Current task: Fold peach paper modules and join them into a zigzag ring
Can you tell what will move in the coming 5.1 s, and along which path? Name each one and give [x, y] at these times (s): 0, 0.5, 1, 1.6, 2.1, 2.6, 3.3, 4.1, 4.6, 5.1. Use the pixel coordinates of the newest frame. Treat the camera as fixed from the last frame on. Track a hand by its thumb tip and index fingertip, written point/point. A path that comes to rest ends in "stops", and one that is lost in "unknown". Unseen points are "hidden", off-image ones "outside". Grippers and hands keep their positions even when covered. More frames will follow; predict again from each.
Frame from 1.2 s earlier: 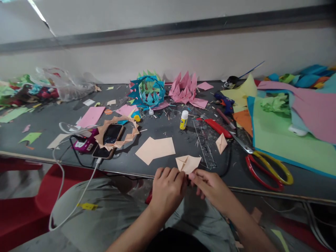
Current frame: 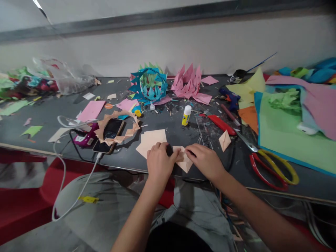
folded peach paper module: [183, 160] [184, 161] [186, 161] [186, 162] [187, 160] [183, 160] [186, 156] [188, 153] [185, 153] [185, 157]
left hand: [177, 150]/[170, 146] [180, 154]/[180, 153] [180, 159]/[182, 156] [180, 158]/[181, 157] [190, 170]/[185, 154] [179, 178]/[178, 160] [182, 156]/[181, 150] [181, 150]/[181, 152] [176, 153]/[175, 154] [176, 157]/[177, 156]
right hand: [187, 151]/[186, 152] [188, 154]/[183, 152] [188, 156]/[182, 155] [188, 156]/[183, 156] [193, 159]/[193, 163] [185, 151]/[184, 153] [188, 153]/[190, 146] [191, 146]/[187, 140] [188, 150]/[179, 144] [183, 152]/[180, 154]

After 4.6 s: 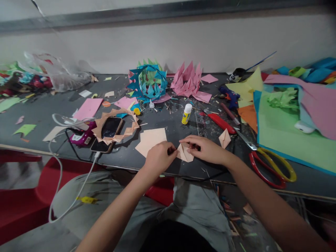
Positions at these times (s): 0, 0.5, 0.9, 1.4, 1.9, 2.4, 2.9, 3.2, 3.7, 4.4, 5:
folded peach paper module: [185, 152] [185, 156] [185, 156] [184, 156] [187, 154] [188, 153] [187, 151] [187, 151] [187, 151] [187, 150] [191, 151]
left hand: [176, 152]/[175, 153] [176, 155]/[177, 155] [176, 157]/[177, 158] [175, 162]/[177, 159] [174, 163]/[178, 158] [182, 161]/[181, 157] [183, 158]/[183, 157] [182, 158]/[183, 159] [182, 159]/[184, 158] [189, 179]/[188, 158] [186, 170]/[188, 158]
right hand: [188, 149]/[179, 143] [183, 151]/[180, 152] [184, 153]/[181, 154] [184, 154]/[182, 155] [189, 147]/[187, 150] [195, 156]/[193, 158] [189, 158]/[186, 160] [188, 155]/[186, 156] [189, 152]/[191, 155] [188, 152]/[192, 156] [195, 152]/[199, 153]

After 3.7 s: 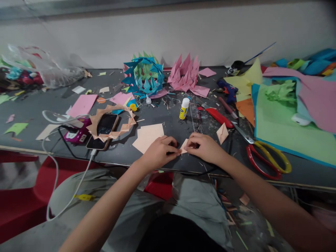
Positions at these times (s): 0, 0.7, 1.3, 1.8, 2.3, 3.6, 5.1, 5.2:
folded peach paper module: [184, 146] [185, 145] [189, 146] [190, 146] [187, 147] [176, 144] [183, 149] [183, 151]
left hand: [179, 154]/[181, 154] [186, 174]/[186, 153] [184, 165]/[186, 154] [187, 151]/[186, 152] [187, 147]/[188, 142] [180, 144]/[177, 140] [178, 149]/[179, 146] [177, 149]/[179, 147]
right hand: [186, 147]/[189, 151] [185, 147]/[190, 151] [193, 147]/[197, 148] [196, 146]/[194, 141] [192, 146]/[191, 138] [194, 204]/[196, 210] [184, 150]/[178, 143] [183, 145]/[178, 143]

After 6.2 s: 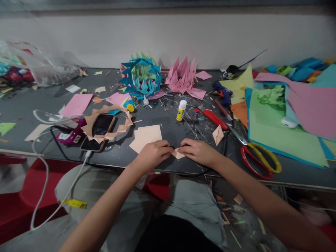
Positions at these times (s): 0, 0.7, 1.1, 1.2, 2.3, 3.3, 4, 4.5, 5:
folded peach paper module: [178, 153] [177, 154] [177, 153] [180, 153] [181, 148] stops
left hand: [171, 153]/[172, 153] [168, 157]/[171, 154] [168, 159]/[172, 154] [171, 159]/[172, 155] [181, 154]/[177, 152] [180, 153]/[181, 152] [176, 158]/[176, 158] [179, 164]/[180, 154] [181, 165]/[181, 153]
right hand: [182, 151]/[178, 153] [181, 151]/[178, 155] [183, 154]/[177, 149] [186, 153]/[181, 147] [184, 154]/[181, 152] [183, 147]/[183, 149] stops

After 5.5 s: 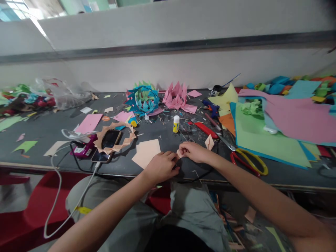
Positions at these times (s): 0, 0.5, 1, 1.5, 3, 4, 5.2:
folded peach paper module: [180, 153] [179, 152] [178, 152] [202, 138] stops
peach paper square: [144, 155] [144, 155] [144, 155] [150, 154] [172, 156] stops
left hand: [179, 169]/[177, 162] [177, 159]/[177, 160] [171, 156]/[171, 150] [149, 154]/[150, 146] [164, 160]/[169, 158] [165, 163]/[170, 160] [167, 168]/[168, 157]
right hand: [185, 154]/[182, 156] [183, 154]/[180, 156] [182, 156]/[181, 154] [203, 142]/[204, 136] [184, 156]/[177, 157] [184, 157]/[177, 158] [196, 153]/[185, 158]

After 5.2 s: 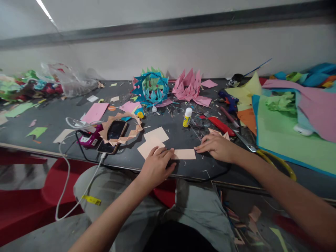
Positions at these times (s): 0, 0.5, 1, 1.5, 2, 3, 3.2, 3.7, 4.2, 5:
peach paper square: [183, 154] [178, 155] [187, 159] [186, 162] [188, 167] [185, 156] stops
left hand: [174, 163]/[175, 152] [175, 153]/[174, 154] [179, 148]/[176, 154] [175, 152]/[174, 154] [180, 160]/[179, 154] [177, 147]/[175, 149] [178, 148]/[179, 148] [178, 152]/[181, 149] [180, 154]/[182, 151] [182, 154]/[183, 150]
right hand: [208, 149]/[194, 154] [180, 151]/[181, 152] [187, 146]/[190, 151] [189, 151]/[189, 153] [190, 157]/[186, 157] [187, 150]/[186, 147] [189, 149]/[186, 149] [188, 149]/[183, 149] [189, 151]/[184, 151] [189, 152]/[185, 152]

